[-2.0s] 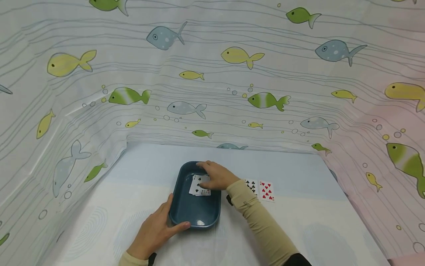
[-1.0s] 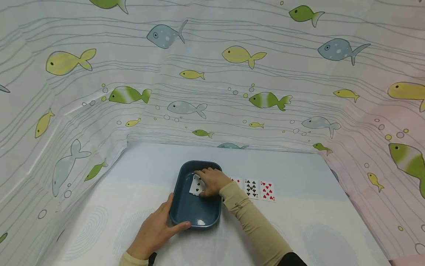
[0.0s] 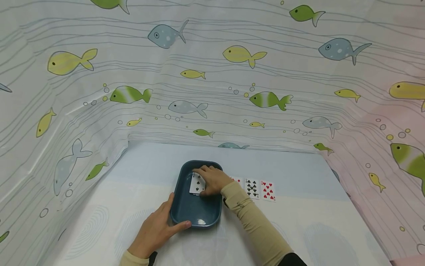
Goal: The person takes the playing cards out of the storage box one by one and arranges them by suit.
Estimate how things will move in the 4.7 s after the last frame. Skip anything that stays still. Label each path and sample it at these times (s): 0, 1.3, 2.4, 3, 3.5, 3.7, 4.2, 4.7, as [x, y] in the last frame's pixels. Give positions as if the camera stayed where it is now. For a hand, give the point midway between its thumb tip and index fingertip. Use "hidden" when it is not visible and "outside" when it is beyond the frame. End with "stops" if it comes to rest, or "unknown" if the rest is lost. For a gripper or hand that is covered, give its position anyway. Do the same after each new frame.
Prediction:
three of spades card: [197, 184] [200, 180] [223, 173] [238, 175] [254, 179] [262, 181] [276, 187] [284, 192]
right hand: [192, 183] [196, 180] [219, 174] [234, 175] [251, 180] [259, 182] [273, 188] [281, 194]

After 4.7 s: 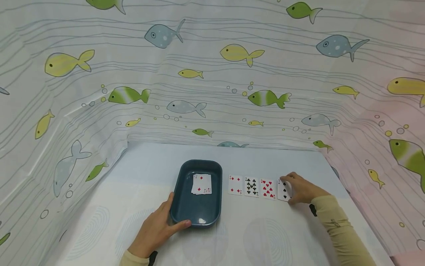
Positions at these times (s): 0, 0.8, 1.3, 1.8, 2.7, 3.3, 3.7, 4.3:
right hand: [281, 192] [282, 194] [281, 193] [269, 185] [240, 181] [223, 170] [212, 166] [196, 171]

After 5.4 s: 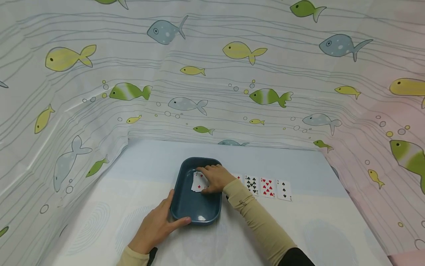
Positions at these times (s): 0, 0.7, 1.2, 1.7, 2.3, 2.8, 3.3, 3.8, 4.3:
two of diamonds card: [199, 182] [199, 181] [199, 180] [198, 182] [203, 184] [214, 185] [227, 187] [234, 196] [234, 206]
right hand: [195, 181] [195, 180] [194, 179] [194, 181] [199, 184] [210, 186] [223, 188] [230, 198] [231, 207]

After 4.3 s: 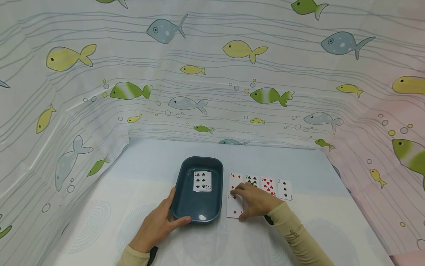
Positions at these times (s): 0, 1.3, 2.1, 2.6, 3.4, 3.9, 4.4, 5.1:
right hand: [231, 207] [230, 203] [209, 177] [198, 175] [195, 180] stops

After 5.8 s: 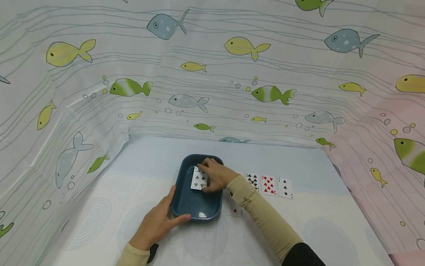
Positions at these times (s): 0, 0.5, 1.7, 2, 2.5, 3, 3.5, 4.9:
six of clubs card: [199, 179] [200, 181] [228, 184] [237, 189] [250, 200] [254, 206] [254, 205] [250, 211]
right hand: [195, 178] [196, 181] [224, 184] [234, 189] [246, 201] [250, 207] [251, 206] [231, 195]

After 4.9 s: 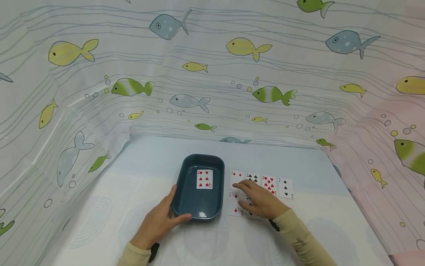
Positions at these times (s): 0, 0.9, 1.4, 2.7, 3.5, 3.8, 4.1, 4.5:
right hand: [232, 195] [213, 175] [206, 168] [198, 178] stops

